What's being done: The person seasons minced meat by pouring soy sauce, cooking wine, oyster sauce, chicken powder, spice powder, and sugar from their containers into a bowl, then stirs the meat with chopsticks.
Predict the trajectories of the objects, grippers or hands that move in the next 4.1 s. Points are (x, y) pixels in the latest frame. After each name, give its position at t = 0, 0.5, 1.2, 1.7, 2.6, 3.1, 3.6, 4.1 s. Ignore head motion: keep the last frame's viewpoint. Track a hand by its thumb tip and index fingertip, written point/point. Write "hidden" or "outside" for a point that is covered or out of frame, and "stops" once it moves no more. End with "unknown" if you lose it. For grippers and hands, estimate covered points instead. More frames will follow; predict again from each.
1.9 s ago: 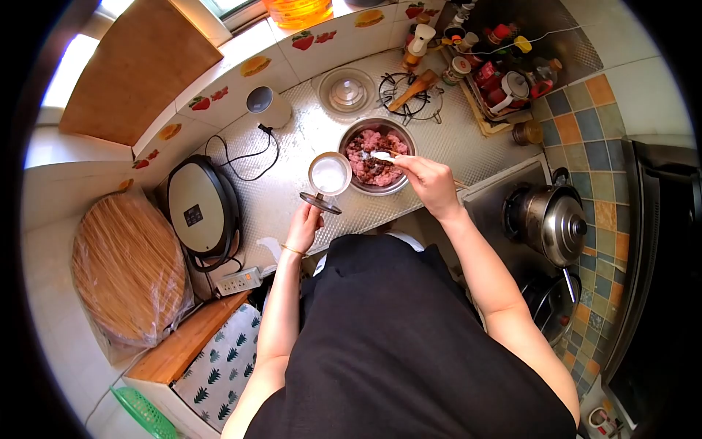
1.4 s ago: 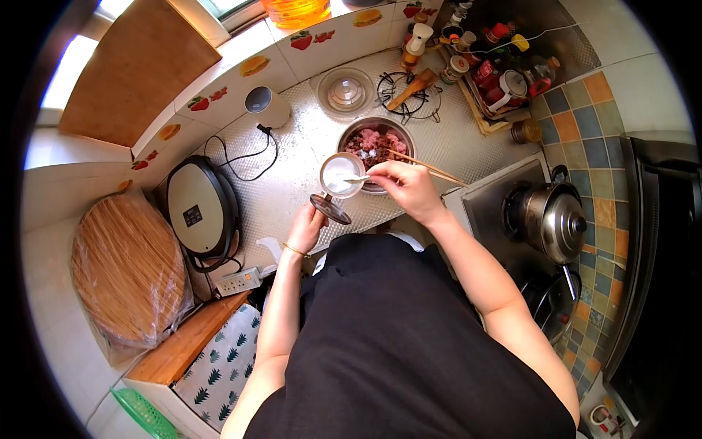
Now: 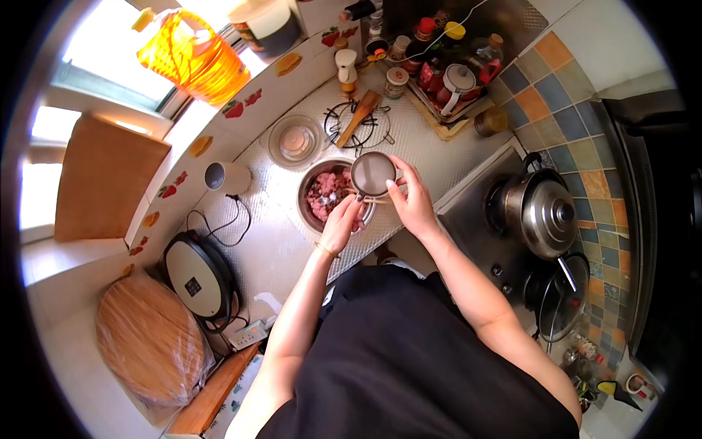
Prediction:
pair of wooden chopsticks: (375, 201) (375, 201) (375, 201) (384, 198) (369, 208) (353, 233) (380, 220) (370, 233)
seasoning jar with hinged lid: (374, 175) (415, 120) (413, 111) stops
left hand: (356, 199)/(361, 213) (403, 135)/(405, 147) (404, 126)/(402, 131) (347, 187)/(346, 178) (329, 232)/(316, 223) stops
right hand: (390, 184)/(394, 158) (428, 125)/(434, 110) (427, 116)/(434, 102) (378, 205)/(374, 194) (360, 208)/(356, 211) (342, 240)/(340, 233) (368, 223)/(370, 222) (357, 238)/(361, 235)

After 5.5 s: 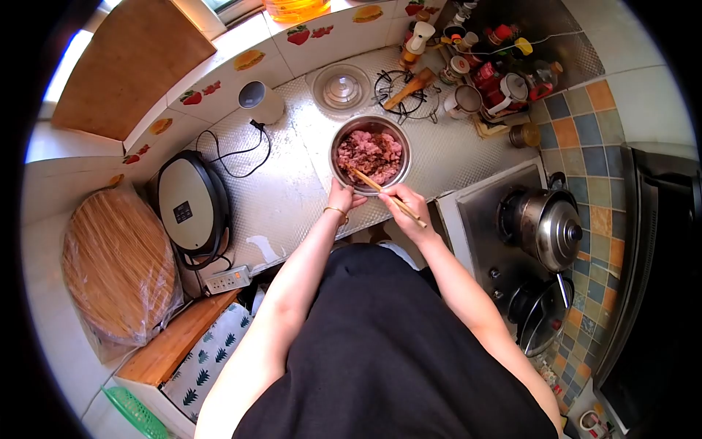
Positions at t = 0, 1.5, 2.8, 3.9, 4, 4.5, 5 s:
steel bowl of minced meat: (370, 156) (383, 176) (491, 420) (501, 432) (501, 434) outside (515, 431)
pair of wooden chopsticks: (391, 198) (430, 217) outside outside outside outside outside
left hand: (350, 188)/(344, 173) (354, 212)/(357, 189) (476, 418)/(480, 412) (497, 429)/(495, 427) (497, 432)/(494, 429) outside/(494, 437) (506, 430)/(507, 427)
right hand: (383, 196)/(386, 194) (444, 214)/(439, 218) outside outside outside outside outside/(508, 436)

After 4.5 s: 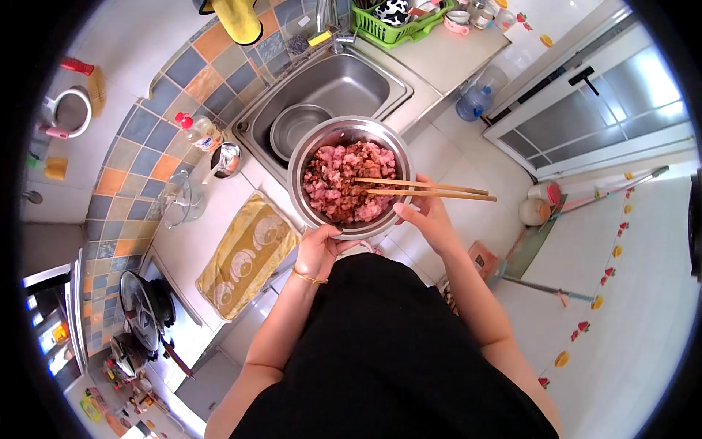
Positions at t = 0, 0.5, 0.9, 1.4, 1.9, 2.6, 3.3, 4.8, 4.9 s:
steel bowl of minced meat: (351, 178) (352, 102) (337, 80) (333, 61) (331, 55) (321, 56) (320, 55) (324, 97) (319, 110)
pair of wooden chopsticks: (426, 190) (412, 100) (390, 76) (376, 47) (369, 36) (360, 35) (355, 34) (357, 64) (348, 65)
left hand: (336, 228)/(345, 210) (346, 144)/(349, 134) (335, 110)/(338, 104) (342, 84)/(334, 81) (349, 73)/(336, 72) (341, 73)/(326, 74) (338, 72)/(324, 72) (350, 114)/(337, 113) (346, 126)/(334, 126)
right hand: (397, 205)/(408, 174) (391, 108)/(387, 96) (386, 93)/(379, 76) (375, 44)/(362, 31) (362, 40)/(353, 32) (363, 47)/(354, 35) (361, 45)/(354, 35) (368, 54)/(349, 54) (355, 56)/(343, 63)

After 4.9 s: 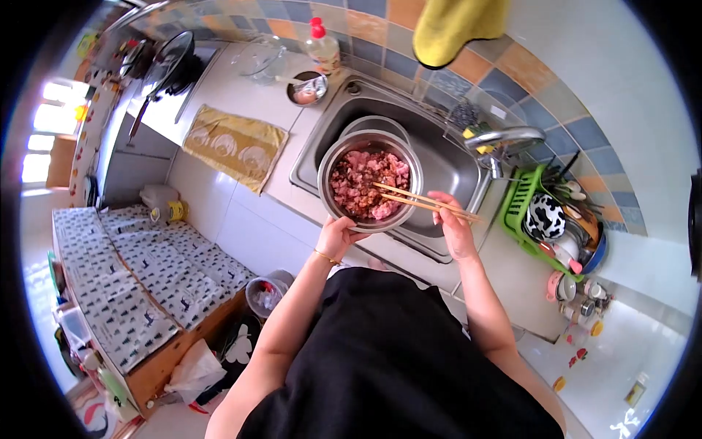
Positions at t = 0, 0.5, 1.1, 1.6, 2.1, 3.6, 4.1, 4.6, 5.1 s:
steel bowl of minced meat: (370, 181) (273, 169) (258, 156) stops
pair of wooden chopsticks: (427, 203) (290, 187) (255, 176) (262, 150) (250, 165) (260, 158) (250, 159) (257, 160) (268, 161)
left hand: (352, 221)/(356, 204) (259, 203)/(264, 188) (245, 187)/(250, 173) (243, 180)/(240, 169) stops
right hand: (439, 211)/(432, 194) (287, 183)/(283, 184) (252, 172)/(254, 170) (262, 147)/(264, 146) (252, 160)/(254, 163) (258, 153)/(260, 152) (250, 155)/(252, 156) (256, 155)/(258, 154) (266, 155)/(269, 159)

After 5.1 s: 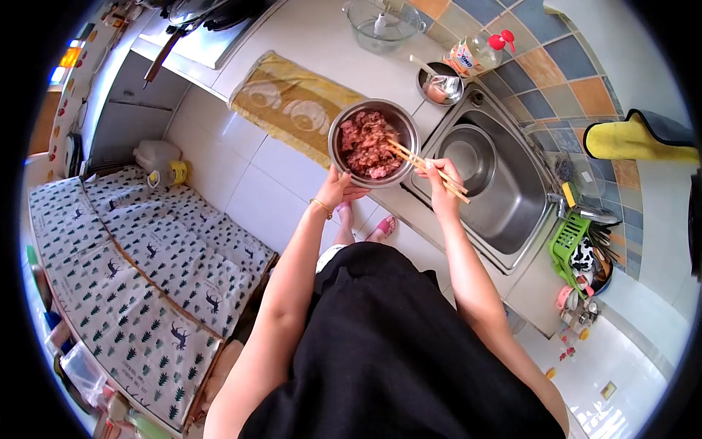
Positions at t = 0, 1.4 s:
pair of wooden chopsticks: (429, 170) (410, 182)
right hand: (431, 163)/(427, 167) (417, 178)/(414, 181)

